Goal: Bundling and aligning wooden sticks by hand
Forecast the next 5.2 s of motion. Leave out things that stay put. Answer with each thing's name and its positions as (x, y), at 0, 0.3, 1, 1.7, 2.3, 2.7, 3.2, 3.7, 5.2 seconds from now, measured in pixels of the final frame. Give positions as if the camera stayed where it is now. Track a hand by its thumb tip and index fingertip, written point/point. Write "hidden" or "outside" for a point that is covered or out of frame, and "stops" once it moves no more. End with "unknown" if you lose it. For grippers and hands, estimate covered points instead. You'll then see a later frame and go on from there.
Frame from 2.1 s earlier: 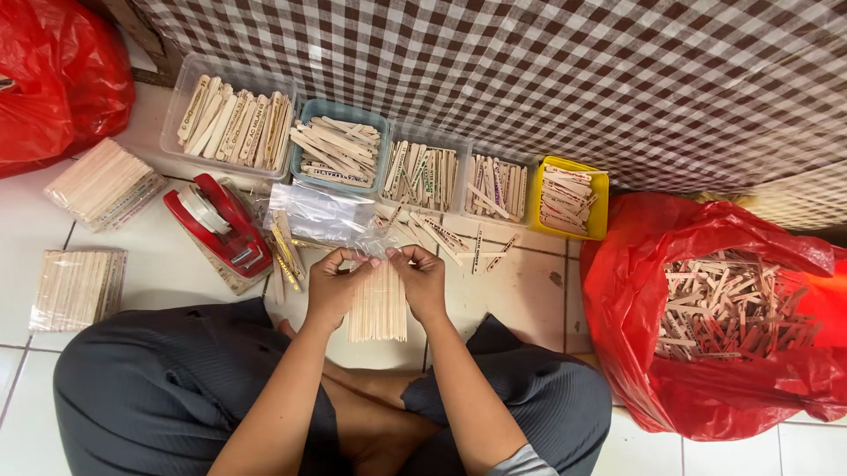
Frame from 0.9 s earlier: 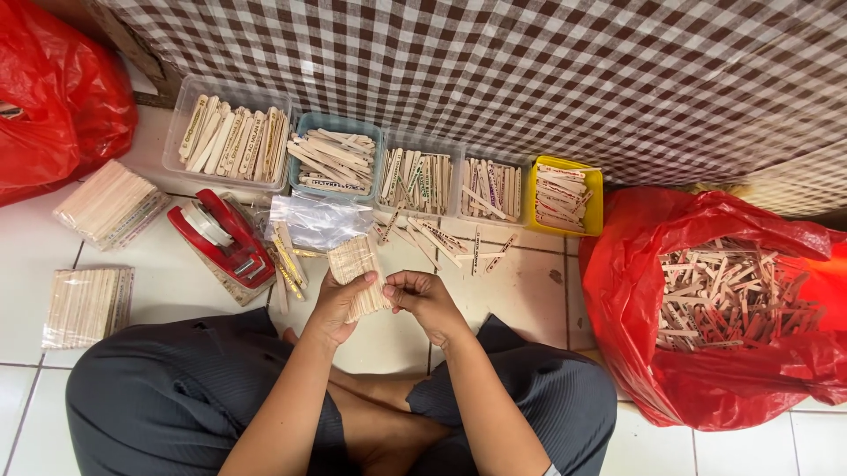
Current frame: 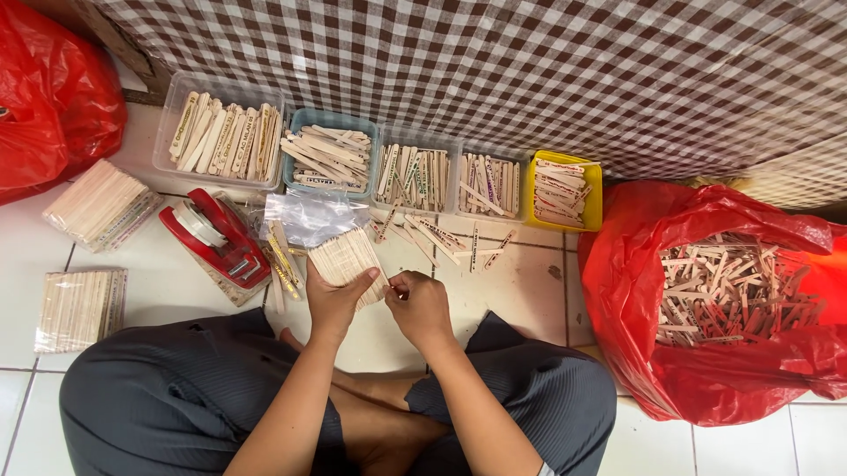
clear plastic packet of wooden sticks: (349, 266) (346, 264) (348, 266) (343, 265) (348, 261) (337, 262) (298, 249) (150, 218) (421, 195)
printed wooden stick: hidden hidden hidden (377, 271) (380, 261) (386, 259) (393, 257) (306, 187) hidden
left hand: (383, 274)/(337, 245) (388, 273)/(328, 233) (371, 272)/(339, 248) (370, 270)/(334, 243) (393, 272)/(333, 239) (381, 272)/(320, 234) (325, 251)/(284, 227) (131, 236)/(137, 230) (405, 195)/(405, 211)
right hand: (388, 290)/(389, 287) (383, 290)/(384, 283) (387, 294)/(377, 278) (392, 288)/(385, 269) (387, 286)/(396, 288) (382, 284)/(387, 294) (418, 280)/(415, 278) (308, 187)/(297, 173) (545, 210)/(543, 209)

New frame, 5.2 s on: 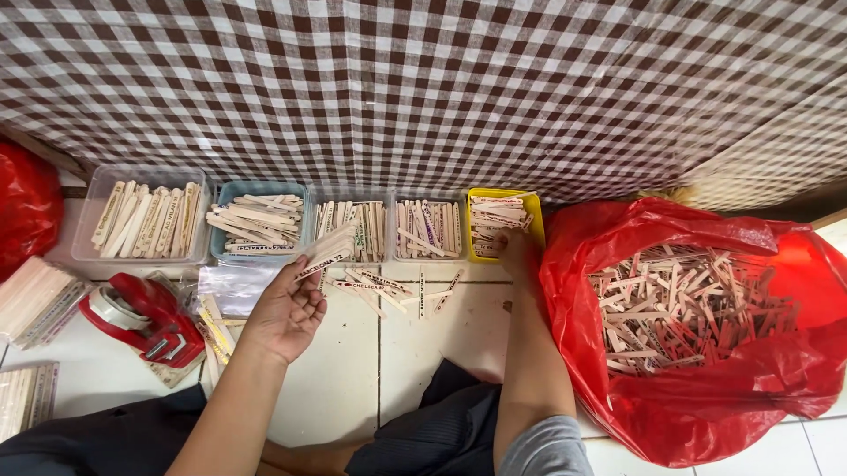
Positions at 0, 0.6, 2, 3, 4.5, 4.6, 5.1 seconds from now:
clear plastic packet of wooden sticks: (326, 251) (324, 255) (330, 276) (336, 346) (334, 346) (336, 345) (347, 353)
wooden stick with red lettering: hidden (506, 214) (430, 214) (344, 333) (343, 342) (343, 341) (351, 350)
left hand: (305, 254)/(312, 269) (301, 258)/(309, 274) (325, 292)/(325, 296) (332, 349)/(331, 343) (331, 355)/(329, 343) (331, 353)/(329, 343) (341, 358)/(338, 350)
right hand: (495, 244)/(493, 244) (499, 224)/(509, 210) (420, 234)/(407, 218) (335, 357)/(335, 344) (351, 340)/(352, 340) (352, 340)/(352, 338) (363, 346)/(362, 343)

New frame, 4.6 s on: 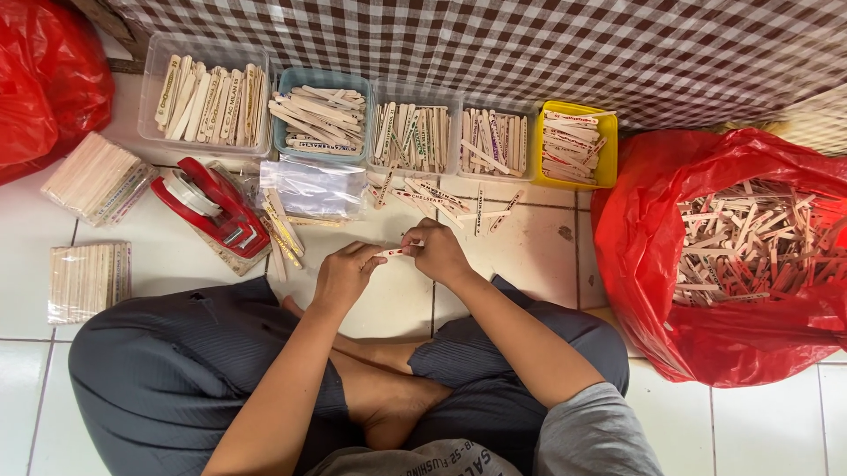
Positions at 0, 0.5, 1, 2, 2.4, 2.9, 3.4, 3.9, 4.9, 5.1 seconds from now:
pale wooden stick with lettering: hidden hidden hidden hidden hidden hidden (387, 254) (427, 236) (413, 271) (413, 271)
right hand: (404, 249)/(405, 247) (413, 256)/(412, 254) (405, 258)/(403, 248) (412, 262)/(412, 260) (406, 267)/(400, 257) (396, 263)/(392, 251) (410, 247)/(407, 248) (463, 237)/(453, 230) (401, 244)/(398, 234) (401, 245)/(397, 239)

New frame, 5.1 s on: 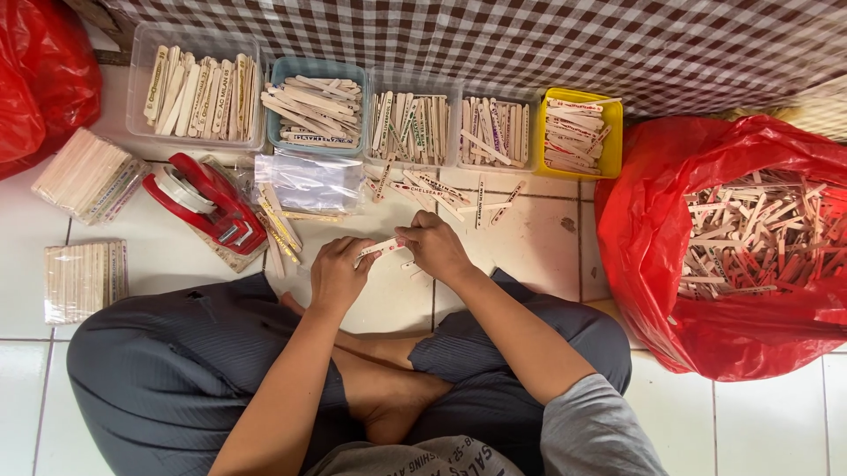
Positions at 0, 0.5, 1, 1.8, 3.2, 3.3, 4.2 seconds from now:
clear plastic packet of wooden sticks: (380, 247) (381, 248) (383, 249) (383, 250) (389, 251) (390, 246) (379, 221)
left hand: (378, 253)/(372, 245) (377, 254)/(377, 245) (381, 256)/(380, 246) (382, 257)/(379, 247) (387, 254)/(386, 244) (385, 253)/(382, 243) (340, 229)/(304, 228)
right hand: (400, 240)/(396, 233) (400, 239)/(394, 233) (395, 240)/(390, 232) (392, 241)/(388, 232) (392, 250)/(380, 215) (411, 239)/(407, 220) (405, 225)/(408, 214)

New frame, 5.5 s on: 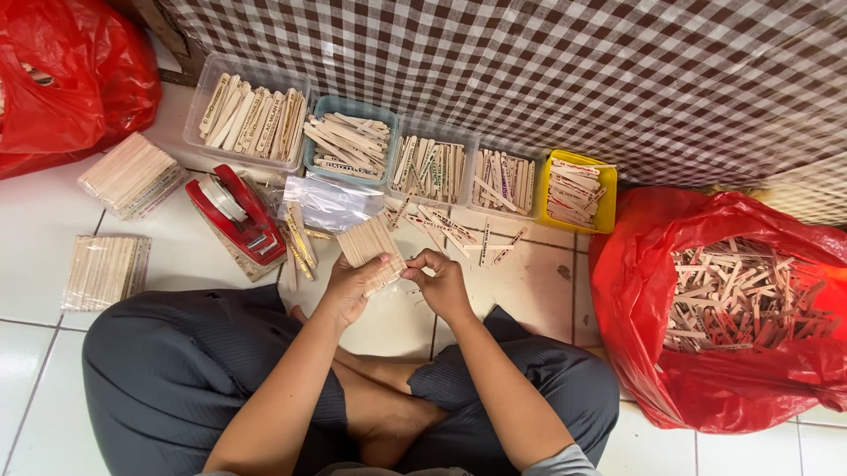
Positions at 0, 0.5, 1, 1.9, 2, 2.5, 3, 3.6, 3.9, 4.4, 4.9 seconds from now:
clear plastic packet of wooden sticks: (372, 251) (375, 252) (346, 253) (340, 256) (341, 256) (354, 253) (330, 245) (341, 239) (339, 239) (345, 237) (354, 238)
pale wooden stick with lettering: (414, 291) (414, 291) (414, 291) (422, 292) (414, 276) (413, 269) (423, 271) hidden hidden hidden hidden
left hand: (391, 257)/(376, 242) (392, 256)/(376, 244) (357, 245)/(341, 242) (358, 250)/(335, 246) (359, 249)/(336, 245) (371, 252)/(351, 243) (343, 238)/(320, 232) (365, 232)/(343, 224) (365, 234)/(336, 223) (378, 238)/(350, 226) (385, 237)/(363, 227)
right hand: (399, 273)/(405, 267) (377, 292)/(389, 257) (443, 297)/(431, 279) (434, 294)/(435, 291) (432, 284)/(429, 278) (393, 282)/(398, 272) (411, 273)/(419, 253) (388, 278)/(390, 272) (386, 279)/(389, 273) (389, 278)/(391, 274) (388, 271)/(398, 280)

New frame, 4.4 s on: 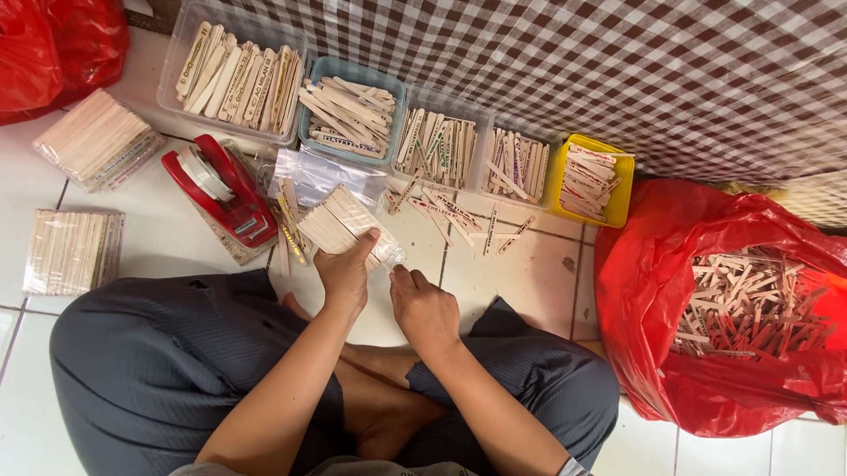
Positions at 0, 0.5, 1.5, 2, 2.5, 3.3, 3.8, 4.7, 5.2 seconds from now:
clear plastic packet of wooden sticks: (348, 230) (358, 231) (358, 241) (360, 231) (374, 246) (383, 263) (389, 269) (389, 270) (399, 272)
left hand: (384, 231)/(353, 215) (392, 231)/(368, 218) (369, 237)/(360, 235) (375, 226)/(368, 227) (393, 242)/(385, 245) (386, 289)/(403, 247) (400, 301)/(406, 258) (400, 294)/(407, 254) (400, 301)/(401, 253)
right hand: (396, 279)/(398, 274) (394, 268)/(404, 279) (395, 281)/(403, 282) (401, 289)/(408, 292) (398, 285)/(403, 289) (423, 284)/(428, 273) (431, 277)/(432, 280) (410, 260)/(409, 262) (422, 299)/(430, 286)

